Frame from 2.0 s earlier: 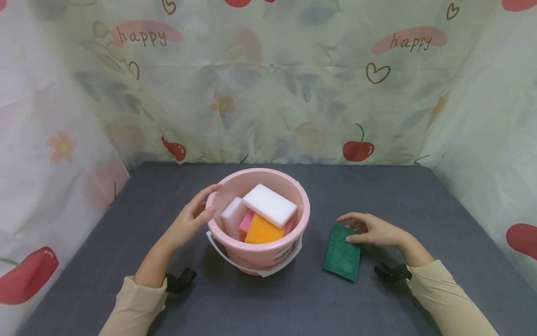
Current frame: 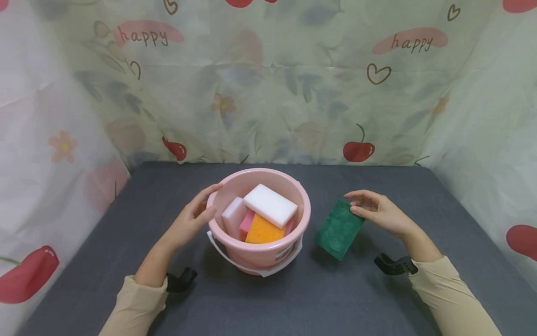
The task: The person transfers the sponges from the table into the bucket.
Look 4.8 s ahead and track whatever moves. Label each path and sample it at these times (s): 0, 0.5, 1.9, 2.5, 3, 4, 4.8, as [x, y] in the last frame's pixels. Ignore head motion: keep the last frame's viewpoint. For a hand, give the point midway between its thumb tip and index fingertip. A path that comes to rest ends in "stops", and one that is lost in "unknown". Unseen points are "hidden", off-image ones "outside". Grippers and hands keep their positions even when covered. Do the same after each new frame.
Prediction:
green scouring sponge: [341, 230] [341, 220] [339, 195] [340, 179] [335, 174] [311, 178] [294, 182]
right hand: [345, 202] [349, 195] [355, 178] [360, 166] [356, 161] [331, 163] [316, 167]

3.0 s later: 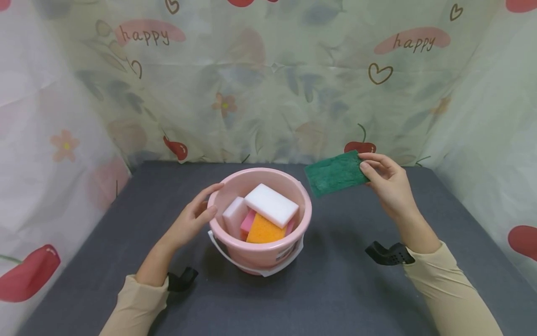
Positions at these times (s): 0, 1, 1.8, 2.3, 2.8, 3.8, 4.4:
green scouring sponge: [336, 174] [312, 178] [295, 182] [286, 188] [275, 193] [262, 205] [256, 210]
right hand: [357, 161] [333, 163] [317, 167] [307, 172] [297, 176] [281, 183] [274, 189]

